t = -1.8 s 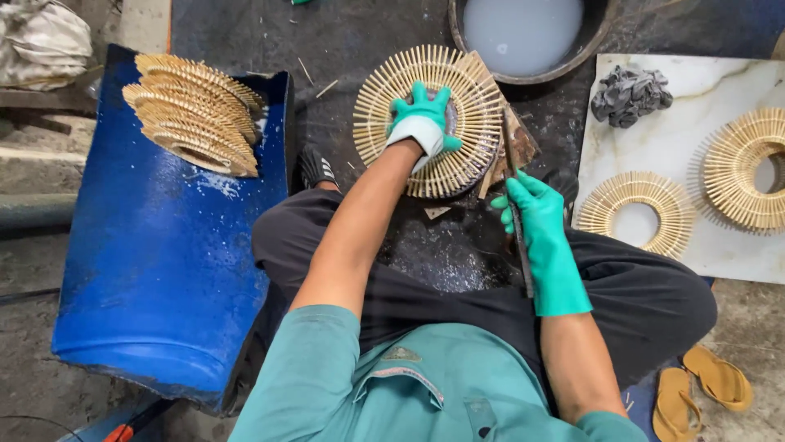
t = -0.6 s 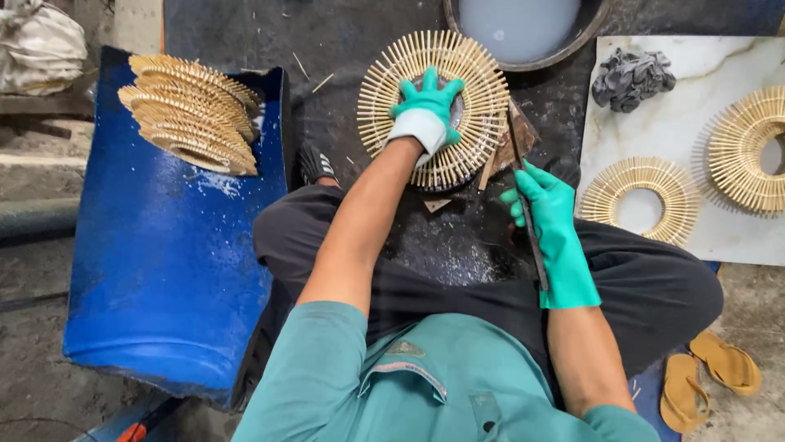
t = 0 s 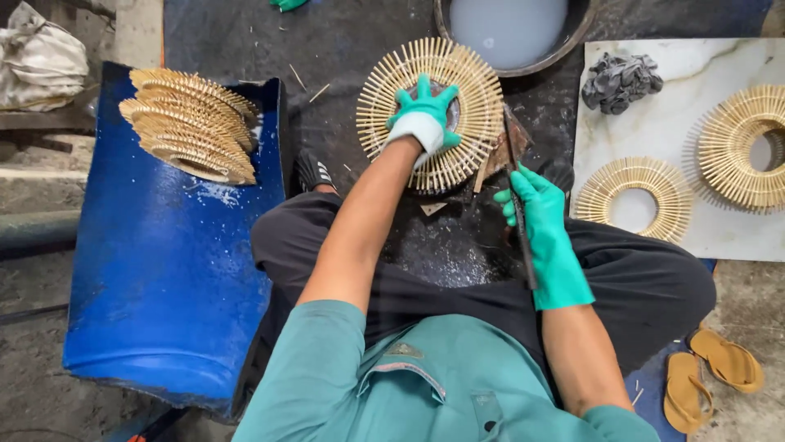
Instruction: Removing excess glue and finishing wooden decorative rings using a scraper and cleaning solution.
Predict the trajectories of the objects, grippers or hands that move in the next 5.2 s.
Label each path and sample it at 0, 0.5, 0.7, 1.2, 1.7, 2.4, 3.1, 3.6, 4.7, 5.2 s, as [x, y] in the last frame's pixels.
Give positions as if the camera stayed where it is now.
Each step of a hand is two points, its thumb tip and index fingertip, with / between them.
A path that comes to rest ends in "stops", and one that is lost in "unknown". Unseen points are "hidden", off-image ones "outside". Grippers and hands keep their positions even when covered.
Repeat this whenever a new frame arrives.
long dark metal scraper: [519, 200] [517, 203] [518, 203] [520, 198] [496, 217] [505, 208] [512, 213] [508, 224] [512, 215] [508, 212]
left hand: [455, 146]/[458, 89] [453, 151]/[456, 87] [457, 145]/[461, 90] [449, 155]/[458, 86] [449, 148]/[455, 84] [445, 153]/[456, 92] [447, 154]/[455, 91] [446, 156]/[454, 95] [449, 163]/[450, 100] [445, 162]/[444, 96]
right hand: [511, 176]/[510, 166] [518, 176]/[518, 165] [519, 177]/[517, 167] [520, 175]/[516, 167] [495, 194]/[494, 185] [509, 184]/[511, 173] [520, 181]/[520, 169] [505, 196]/[502, 186] [503, 191]/[498, 181] [510, 185]/[508, 173]

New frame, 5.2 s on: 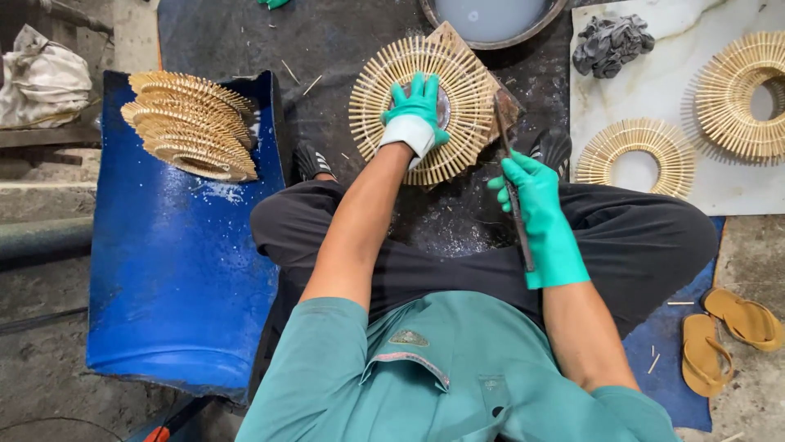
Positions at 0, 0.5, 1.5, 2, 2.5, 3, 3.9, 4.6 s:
spoked bamboo ring: [422, 110] [420, 111] [419, 113] [419, 110] [421, 114] [417, 113] [438, 106] [428, 95]
long dark metal scraper: [513, 187] [513, 178] [511, 174] [507, 188] [507, 190] [510, 166] hidden [512, 16]
round metal turntable mold: [422, 113] [421, 112] [420, 115] [418, 110] [415, 113] [420, 110] [467, 125] [467, 125]
left hand: [444, 143]/[437, 75] [434, 146]/[442, 86] [424, 155]/[430, 87] [431, 148]/[425, 84] [435, 147]/[416, 91] [425, 145]/[425, 98] [386, 126]/[371, 112] [379, 136]/[377, 125]
right hand: [511, 159]/[510, 147] [510, 156]/[508, 145] [507, 156]/[506, 143] [503, 166]/[502, 155] [502, 169]/[500, 160] [504, 155]/[501, 145] [528, 103]/[532, 84] [484, 22]/outside

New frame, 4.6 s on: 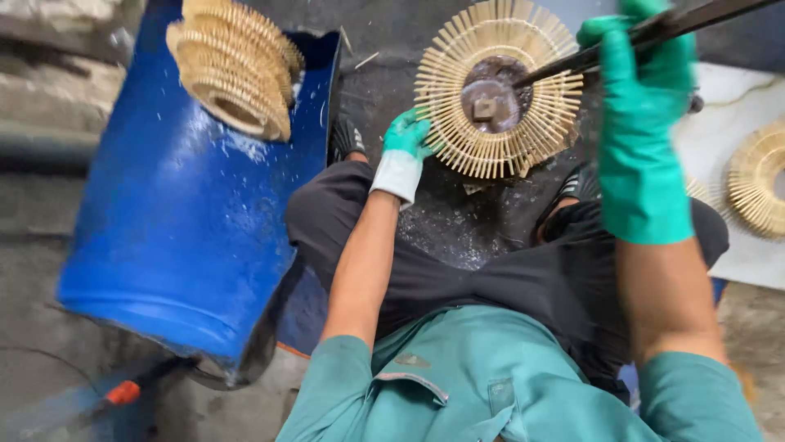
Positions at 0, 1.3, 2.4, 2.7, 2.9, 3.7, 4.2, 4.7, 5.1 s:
spoked bamboo ring: [498, 90] [536, 113] hidden hidden hidden [715, 206] stops
spoked bamboo ring: [234, 108] hidden [248, 153] [284, 105] [388, 91] [565, 123] [550, 122] [553, 120] [576, 109]
long dark metal scraper: [650, 33] hidden hidden hidden [605, 71] [616, 129] [629, 123] [625, 123] [621, 116]
left hand: [428, 120]/[427, 106] [613, 153]/[619, 135] [237, 173]/[232, 166] [247, 158]/[235, 145] [305, 148]/[296, 127] [494, 209]/[509, 181] [462, 156]/[436, 125] [457, 151]/[433, 122] [553, 149]/[556, 89]
right hand: [613, 33]/[637, 9] [651, 15]/outside unknown

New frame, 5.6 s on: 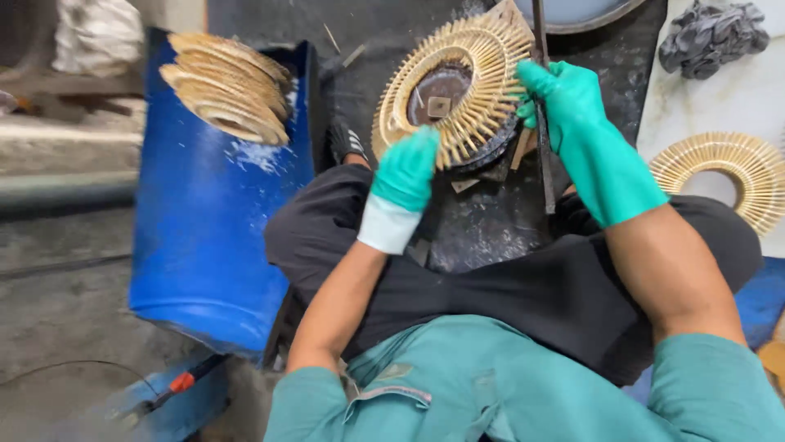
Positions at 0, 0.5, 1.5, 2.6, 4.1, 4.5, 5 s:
spoked bamboo ring: [451, 95] [405, 45] [429, 46] [436, 66] [425, 76] [444, 90] [429, 78]
long dark metal scraper: [542, 98] [498, 211] [502, 251] [507, 254] [510, 268] [504, 254] [521, 273]
left hand: [418, 168]/[430, 133] [346, 100]/[327, 78] [360, 113]/[339, 87] [369, 117]/[350, 94] [362, 125]/[341, 102] [375, 140]/[351, 109] [365, 123]/[346, 99]
right hand: [524, 72]/[523, 81] [488, 186]/[480, 151] [480, 222]/[461, 188] [479, 219]/[461, 188] [475, 223]/[459, 193] [479, 222]/[460, 192] [480, 225]/[466, 194]

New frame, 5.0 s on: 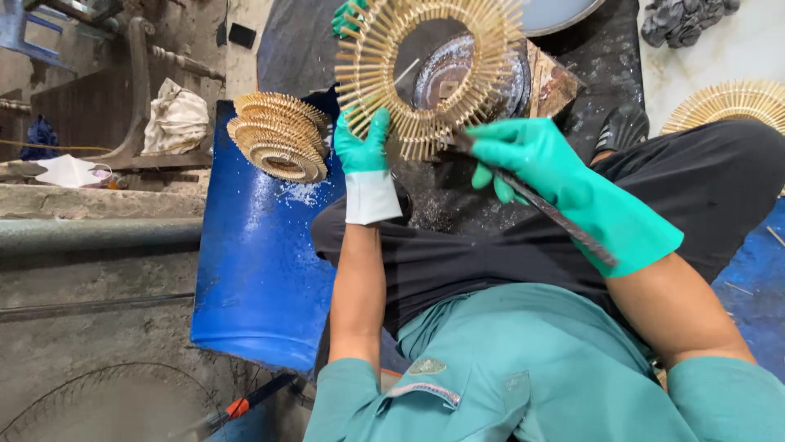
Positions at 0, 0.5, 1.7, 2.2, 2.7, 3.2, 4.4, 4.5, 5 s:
spoked bamboo ring: [429, 66] [426, 55] [427, 71] [429, 73] [450, 99] [467, 96] [465, 143] stops
long dark metal scraper: [525, 190] [506, 170] [523, 200] [506, 176] [573, 50] [579, 20] [515, 96] stops
round metal turntable mold: [472, 91] [472, 91] [472, 91] [472, 91] [472, 91] [472, 91] [420, 126] [422, 125] [421, 119]
left hand: [383, 109]/[367, 95] [394, 122]/[375, 105] [383, 123]/[371, 112] [391, 132]/[374, 115] [384, 153]/[373, 140] [408, 151]/[397, 136] [444, 193]/[416, 177] [445, 193]/[415, 177] [439, 193]/[409, 178]
right hand: [478, 146]/[466, 133] [482, 139]/[463, 129] [475, 157]/[461, 143] [481, 143]/[464, 133] [573, 85]/[562, 77] [544, 96]/[557, 72] [499, 134]/[513, 128] stops

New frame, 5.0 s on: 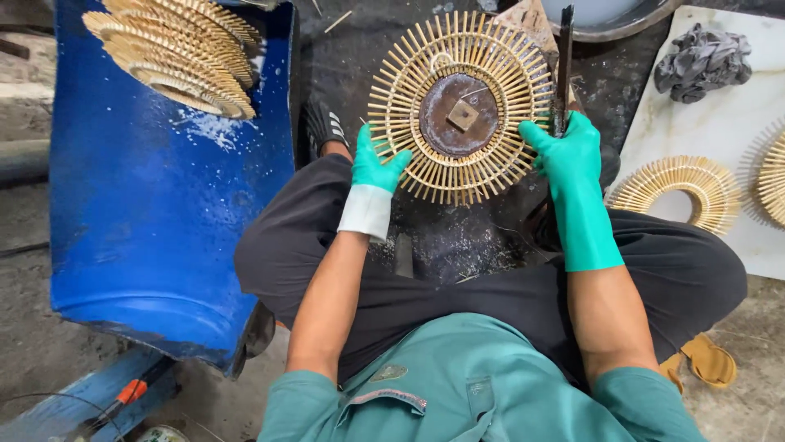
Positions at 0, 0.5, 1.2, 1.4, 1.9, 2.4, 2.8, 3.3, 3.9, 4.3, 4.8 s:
spoked bamboo ring: [461, 108] [458, 109] [455, 112] [454, 116] [451, 133] [459, 135] [464, 123] [452, 94] [456, 94] [460, 100] [457, 105]
long dark metal scraper: [563, 92] [555, 90] [546, 92] [541, 100] [568, 126] [555, 126] [566, 155] [582, 198] [658, 236] [582, 241] [587, 245]
round metal turntable mold: [460, 114] [455, 116] [452, 115] [452, 118] [448, 133] [454, 134] [452, 115] [450, 95] [456, 97] [460, 102] [456, 109]
left hand: [409, 155]/[373, 121] [410, 156]/[375, 124] [472, 153]/[487, 92] [475, 152]/[491, 90] [468, 162]/[484, 117] [482, 160]/[498, 123] [479, 135]/[493, 132] [460, 130]/[442, 71] [457, 131]/[456, 66] [450, 130]/[463, 73] [457, 115]/[468, 83]
right hand: [523, 125]/[538, 126] [520, 123]/[535, 124] [514, 127]/[552, 121] [512, 130]/[552, 125] [529, 138]/[545, 142] [505, 145]/[543, 141] [543, 141]/[533, 168] [590, 174]/[587, 153] [582, 185]/[576, 162] [508, 189]/[501, 170] [527, 189]/[519, 173]

